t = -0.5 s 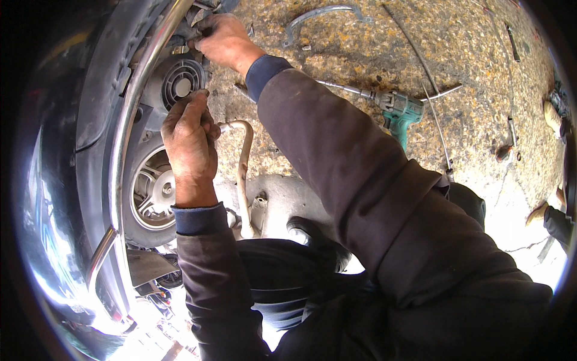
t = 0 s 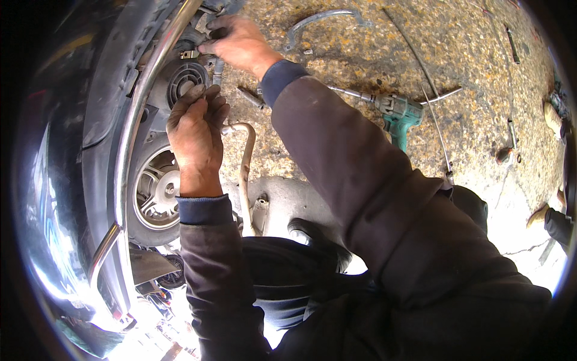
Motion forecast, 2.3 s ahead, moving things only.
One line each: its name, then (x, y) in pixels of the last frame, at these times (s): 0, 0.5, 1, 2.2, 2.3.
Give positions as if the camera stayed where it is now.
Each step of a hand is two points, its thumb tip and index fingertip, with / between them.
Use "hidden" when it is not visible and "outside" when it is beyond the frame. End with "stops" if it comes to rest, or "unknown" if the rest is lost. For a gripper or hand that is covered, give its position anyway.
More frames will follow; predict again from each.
left hand: (200, 101)/(203, 87) (203, 81)/(210, 71) (232, 65)/(221, 53) (231, 161)/(225, 157) (233, 167)/(227, 164)
right hand: (200, 47)/(213, 27) (220, 79)/(213, 71) (234, 44)/(235, 38) (431, 69)/(433, 63) (422, 76)/(425, 69)

